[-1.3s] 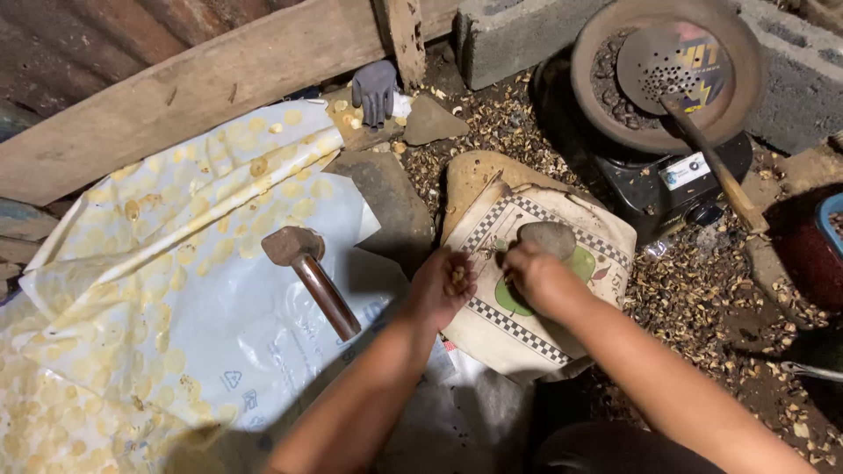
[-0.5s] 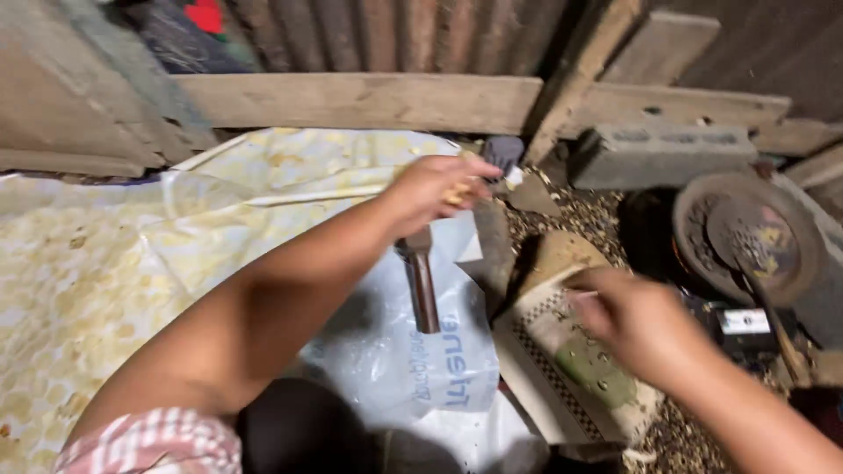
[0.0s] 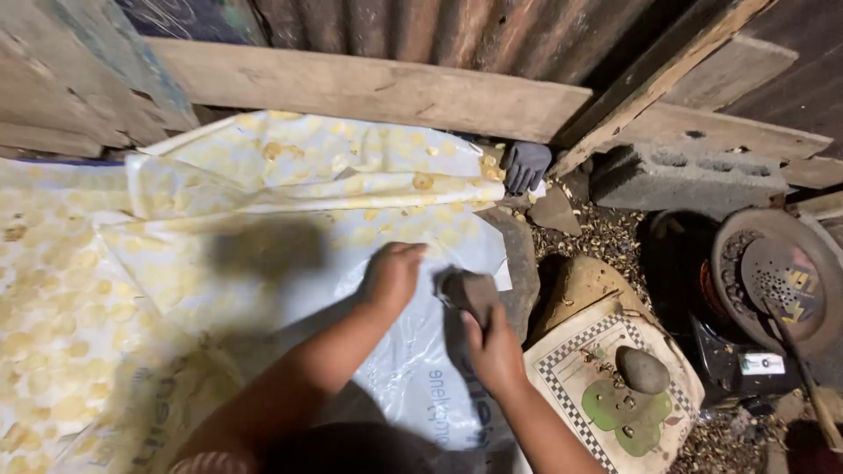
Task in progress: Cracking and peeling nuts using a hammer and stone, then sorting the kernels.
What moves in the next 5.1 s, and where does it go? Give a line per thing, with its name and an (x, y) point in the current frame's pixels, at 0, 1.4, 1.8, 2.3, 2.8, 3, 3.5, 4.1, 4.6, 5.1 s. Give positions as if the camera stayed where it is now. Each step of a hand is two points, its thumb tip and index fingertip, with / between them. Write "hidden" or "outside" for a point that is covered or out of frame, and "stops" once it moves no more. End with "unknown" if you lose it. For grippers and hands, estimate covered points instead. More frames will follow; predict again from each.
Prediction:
metal hammer with brown handle: (477, 303) (492, 259) (501, 261) (477, 270) (502, 272) (462, 277) (459, 266) (441, 286) (446, 291) (447, 272)
left hand: (419, 259)/(427, 249) (439, 271)/(437, 263) (441, 267)/(440, 258) (412, 284)/(412, 279) (425, 272)/(420, 276) (403, 288)/(402, 284) (406, 282)/(413, 268) (388, 306)/(383, 288) (372, 297)/(375, 292) (387, 284)/(395, 270)
right hand: (466, 319)/(485, 319) (473, 274)/(497, 272) (478, 271)/(496, 281) (464, 285)/(485, 290) (481, 284)/(483, 301) (450, 291)/(476, 294) (446, 283)/(468, 293) (431, 304)/(459, 297) (437, 312)/(461, 308) (437, 293)/(462, 293)

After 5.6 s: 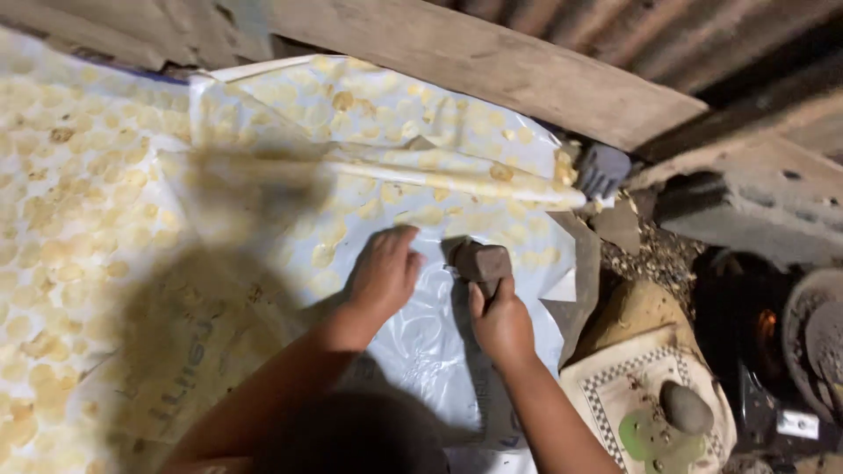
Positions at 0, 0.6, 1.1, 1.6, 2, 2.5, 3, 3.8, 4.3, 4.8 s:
metal hammer with brown handle: (487, 273) (475, 257) (527, 244) (488, 238) (452, 258) (451, 246) (547, 276) (628, 330) stops
slotted spatula with wooden handle: (830, 362) (830, 362) (830, 362) (830, 362) (830, 362) (830, 362) (830, 362) outside outside outside
left hand: (418, 261)/(416, 231) (415, 262)/(422, 254) (425, 246)/(427, 241) (415, 249)/(415, 247) (394, 248)/(395, 222) (420, 287)/(388, 219) (415, 317)/(384, 247) unknown
right hand: (475, 291)/(502, 287) (467, 275)/(493, 271) (513, 269)/(507, 270) (482, 256)/(491, 274) (448, 275)/(475, 272) (441, 263)/(466, 263) (524, 284)/(551, 287) outside outside/(827, 464) outside

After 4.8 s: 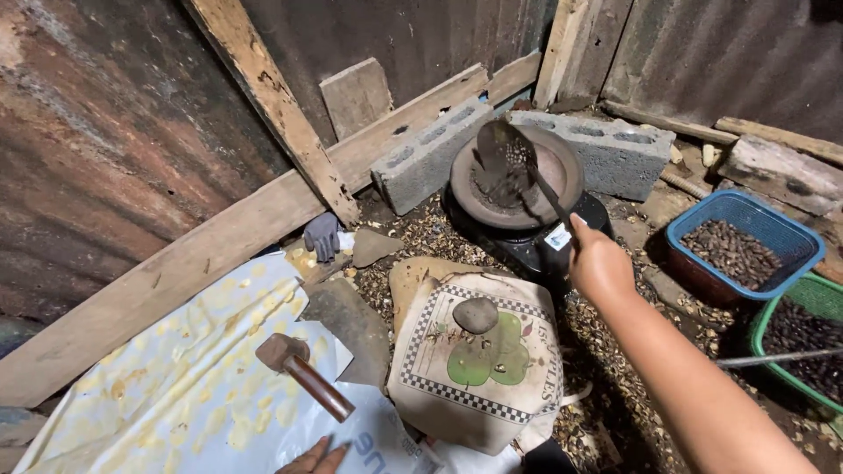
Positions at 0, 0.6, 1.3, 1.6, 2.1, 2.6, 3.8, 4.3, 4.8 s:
round grey stone: (476, 315) (476, 315) (476, 315) (476, 315) (468, 322) (560, 266) (492, 360) stops
slotted spatula with wooden handle: (535, 176) (560, 183) (536, 213) (538, 216) (523, 213) stops
checkered cloth with apple print: (477, 358) (477, 358) (477, 358) (477, 358) (478, 364) (516, 342) (479, 359) stops
left hand: (339, 470)/(346, 444) outside/(346, 459) outside/(360, 462) (381, 449)/(389, 416) (406, 360)/(389, 343) (509, 342)/(490, 280) (468, 357)/(463, 333) (463, 356)/(459, 328) (463, 352)/(453, 325)
right hand: (578, 247)/(575, 218) (604, 246)/(603, 221) (585, 254)/(577, 251) (585, 253)/(576, 247) (472, 334)/(459, 307) (546, 286)/(560, 230) (594, 252)/(585, 242) (592, 255)/(582, 247) (601, 262)/(591, 255)

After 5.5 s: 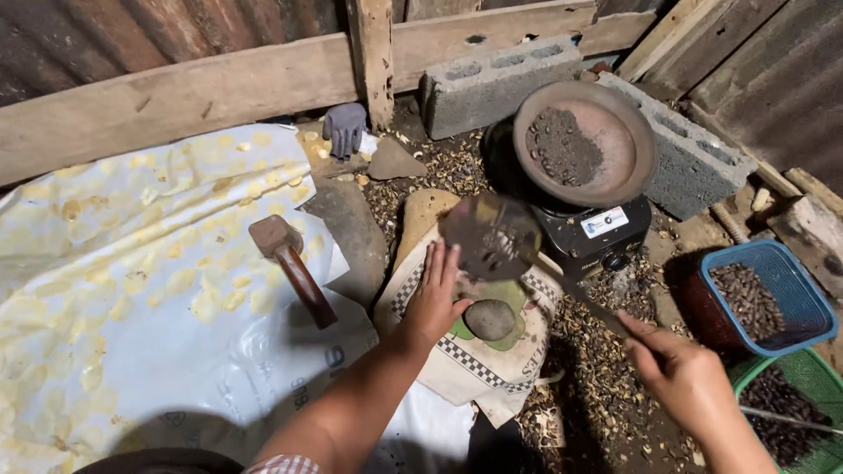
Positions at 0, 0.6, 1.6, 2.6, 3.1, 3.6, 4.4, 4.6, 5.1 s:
round grey stone: (490, 319) (490, 319) (503, 295) (502, 317) (478, 290) (472, 294) (468, 282) (468, 296) (463, 281)
slotted spatula with wooden handle: (540, 263) (581, 177) stops
left hand: (469, 301)/(457, 251) (459, 299)/(469, 282) (453, 307)/(451, 287) (452, 302)/(455, 289) (457, 312)/(453, 298) (445, 303)/(443, 293) (437, 299)/(438, 288) (449, 300)/(446, 291) (428, 298)/(433, 286)
right hand: (640, 348)/(630, 318) (502, 294)/(488, 291) (495, 299)/(508, 282) (498, 327)/(509, 311) (473, 305)/(482, 283) (471, 305)/(481, 288) (467, 292)/(479, 275) (467, 308)/(473, 282) (461, 291)/(472, 273)

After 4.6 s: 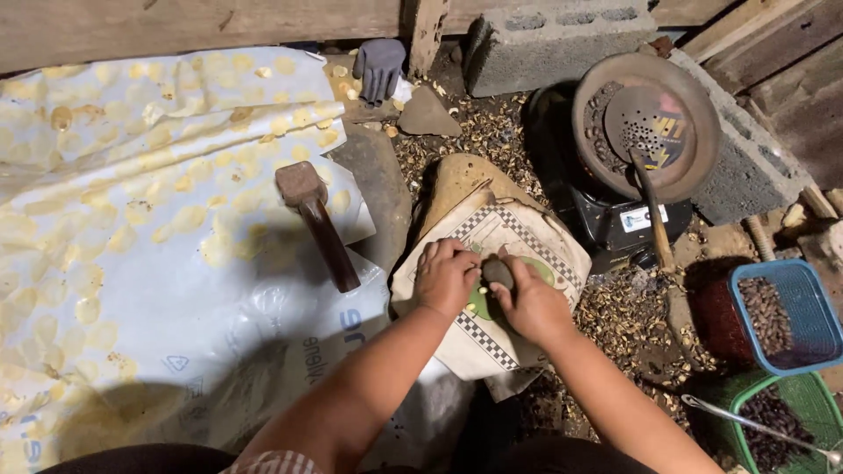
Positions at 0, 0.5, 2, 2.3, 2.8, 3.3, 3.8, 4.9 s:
round grey stone: (498, 273) (495, 255) (493, 262) (481, 264) (470, 256) (482, 261) (533, 285) (611, 352)
left hand: (476, 273)/(475, 264) (455, 268)/(462, 257) (456, 267)/(457, 258) (463, 286)/(443, 240) (465, 302)/(441, 244) (458, 304)/(442, 248) (450, 344)/(460, 302) (451, 366)/(460, 357)
right hand: (498, 286)/(507, 259) (492, 267)/(505, 249) (491, 270)/(504, 250) (482, 285)/(489, 255) (469, 274)/(474, 244) (486, 279)/(496, 253) (531, 278)/(531, 274) (519, 281)/(522, 285)

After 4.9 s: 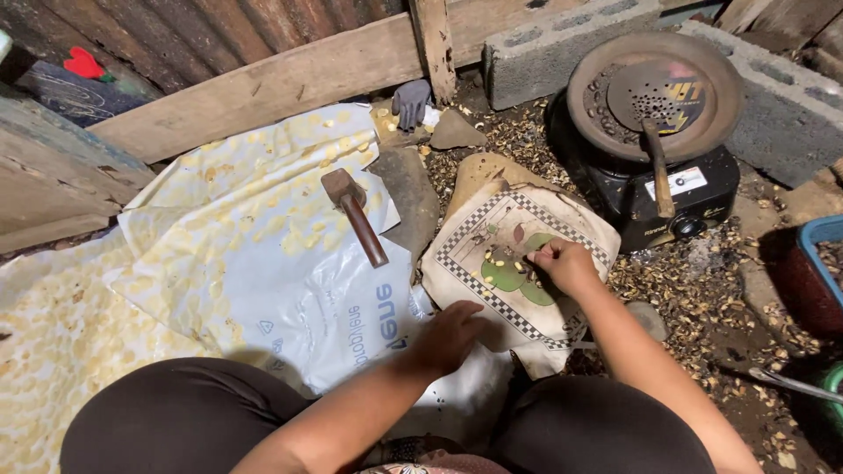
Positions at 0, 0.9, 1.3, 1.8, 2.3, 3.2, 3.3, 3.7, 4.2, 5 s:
metal hammer with brown handle: (349, 204) (349, 204) (349, 204) (349, 204) (349, 204) (349, 204) (349, 204) (349, 204) (345, 148) (250, 172)
handful of roasted nuts: (503, 265) (503, 265) (494, 275) (482, 288) (469, 279) (247, 267) (229, 252) hidden hidden hidden
left hand: (475, 333)/(482, 325) (480, 280)/(477, 281) (478, 277)/(482, 271) (486, 278)/(486, 282) (484, 255)/(494, 259) (304, 249)/(314, 249) (295, 238)/(306, 237) (262, 231)/(262, 222) (271, 217)/(268, 212) (290, 239)/(280, 236)
right hand: (536, 257)/(542, 262) (502, 261)/(501, 257) (501, 255)/(501, 252) (545, 264)/(547, 261) (494, 263)/(486, 262) (271, 259)/(268, 257) (267, 251)/(259, 253) (406, 195)/(421, 186) (360, 172)/(375, 161) (270, 202)/(288, 216)

